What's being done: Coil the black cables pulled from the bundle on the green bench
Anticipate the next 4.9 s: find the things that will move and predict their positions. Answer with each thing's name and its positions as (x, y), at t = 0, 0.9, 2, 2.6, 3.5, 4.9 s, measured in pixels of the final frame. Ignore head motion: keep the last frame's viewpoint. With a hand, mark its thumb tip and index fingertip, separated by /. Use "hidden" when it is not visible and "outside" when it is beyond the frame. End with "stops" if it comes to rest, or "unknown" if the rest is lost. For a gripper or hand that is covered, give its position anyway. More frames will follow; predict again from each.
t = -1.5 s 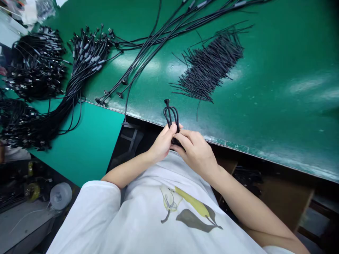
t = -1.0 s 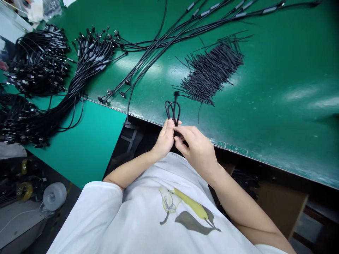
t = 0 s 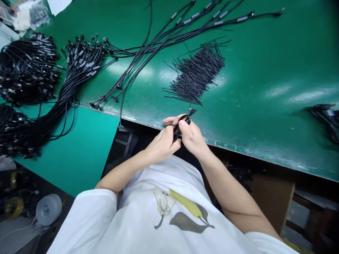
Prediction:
black cable with connectors: (180, 128) (178, 135) (167, 122) (179, 144) (182, 139) (179, 121)
left hand: (180, 139)/(180, 126) (184, 143)/(185, 141) (164, 114)/(173, 120) (185, 135)/(183, 147) (186, 136)/(183, 147) (181, 120)/(183, 119)
right hand: (179, 120)/(174, 126) (176, 122)/(173, 130) (173, 134)/(168, 135) (186, 140)/(184, 133) (186, 140)/(179, 136) (181, 123)/(180, 123)

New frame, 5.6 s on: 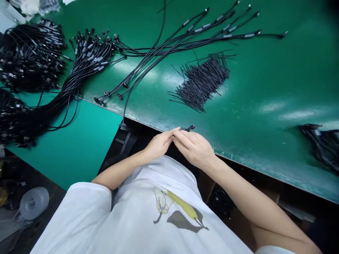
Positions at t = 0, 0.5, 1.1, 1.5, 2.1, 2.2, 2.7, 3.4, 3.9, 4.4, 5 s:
black cable with connectors: (180, 132) (174, 138) (186, 138) (193, 134) (180, 131) (196, 126) (188, 125) (196, 126) (186, 131) (184, 130) (186, 124)
left hand: (174, 137)/(182, 131) (176, 142)/(175, 128) (177, 148)/(182, 134) (187, 152)/(189, 145) (187, 134)/(190, 131) (189, 148)/(193, 153) (186, 134)/(192, 133) (195, 138)/(187, 144) (193, 148)/(192, 144) (193, 145)/(196, 129) (195, 143)/(193, 116)
right hand: (178, 142)/(172, 142) (180, 144)/(180, 146) (177, 147)/(177, 144) (176, 147)/(178, 147) (186, 126)/(186, 132) (199, 121)/(197, 128) (194, 128)/(195, 135) (202, 123)/(203, 134) (193, 132)/(191, 138) (189, 134)/(187, 135) (188, 125)/(183, 121)

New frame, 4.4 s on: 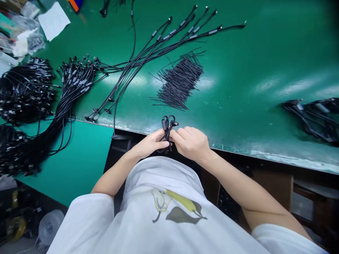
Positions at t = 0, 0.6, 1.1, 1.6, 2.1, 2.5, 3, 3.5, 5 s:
black cable with connectors: (167, 132) (170, 125) (163, 128) (165, 134) (168, 135) (166, 131) (166, 123) (173, 123) hidden
left hand: (174, 146)/(179, 129) (182, 142)/(175, 117) (166, 134)/(166, 122) (174, 141)/(166, 131) (175, 144)/(170, 131) (169, 129)/(162, 128) (165, 127)/(163, 122) (172, 126)/(171, 120) (108, 105)/(107, 102)
right hand: (173, 135)/(172, 136) (171, 127)/(168, 123) (169, 133)/(169, 126) (173, 136)/(170, 125) (176, 129)/(169, 127) (177, 122)/(174, 119) (175, 124)/(180, 125) (179, 125)/(180, 122) (201, 90)/(201, 87)

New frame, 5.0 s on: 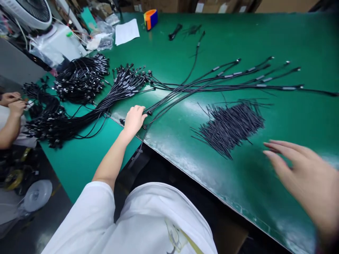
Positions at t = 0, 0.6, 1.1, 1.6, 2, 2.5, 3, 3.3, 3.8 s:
black cable with connectors: (186, 97) (179, 101) (191, 103) (233, 80) (205, 168) (177, 137) (173, 126) (176, 131) (180, 153)
left hand: (146, 115)/(146, 111) (141, 140)/(145, 133) (147, 137)/(150, 142) (152, 138)/(154, 145) (210, 182)/(211, 185) (177, 140)/(174, 155) (175, 146)/(183, 135) (180, 148)/(187, 147) (199, 158)/(201, 158)
right hand: (266, 149)/(263, 143) (159, 118)/(156, 119) (160, 122)/(162, 123) outside (251, 185)/(237, 176) (282, 196)/(269, 174) (277, 197)/(266, 182) (281, 194)/(266, 179) (218, 202)/(209, 196)

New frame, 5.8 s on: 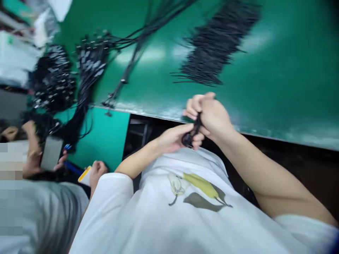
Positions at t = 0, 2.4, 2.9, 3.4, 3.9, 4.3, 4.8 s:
black cable with connectors: (194, 130) hidden hidden (244, 103) (251, 121) (221, 111) (211, 94)
smartphone: hidden hidden hidden hidden (298, 171) (257, 117) (238, 102)

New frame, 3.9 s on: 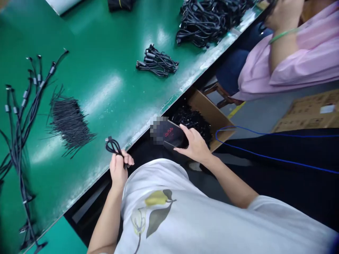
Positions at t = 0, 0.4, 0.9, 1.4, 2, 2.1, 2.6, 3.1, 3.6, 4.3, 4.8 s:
black cable with connectors: (117, 150) (94, 166) (84, 160) (80, 163) stops
smartphone: (169, 134) (115, 147) (104, 146) (100, 157) (98, 158) (99, 158) (99, 158) (99, 157) (100, 157) (97, 159) (96, 159)
left hand: (120, 151)/(125, 155) (95, 168)/(108, 168) (83, 162)/(98, 163) (80, 162)/(90, 167) stops
right hand: (174, 146)/(178, 124) (131, 155)/(125, 134) (120, 161)/(114, 132) (117, 168)/(109, 145) (112, 169)/(97, 156) (115, 176)/(97, 164) (114, 172)/(102, 162) (109, 148)/(105, 147) (108, 142)/(106, 143) (112, 167)/(105, 156) (110, 165)/(99, 155)

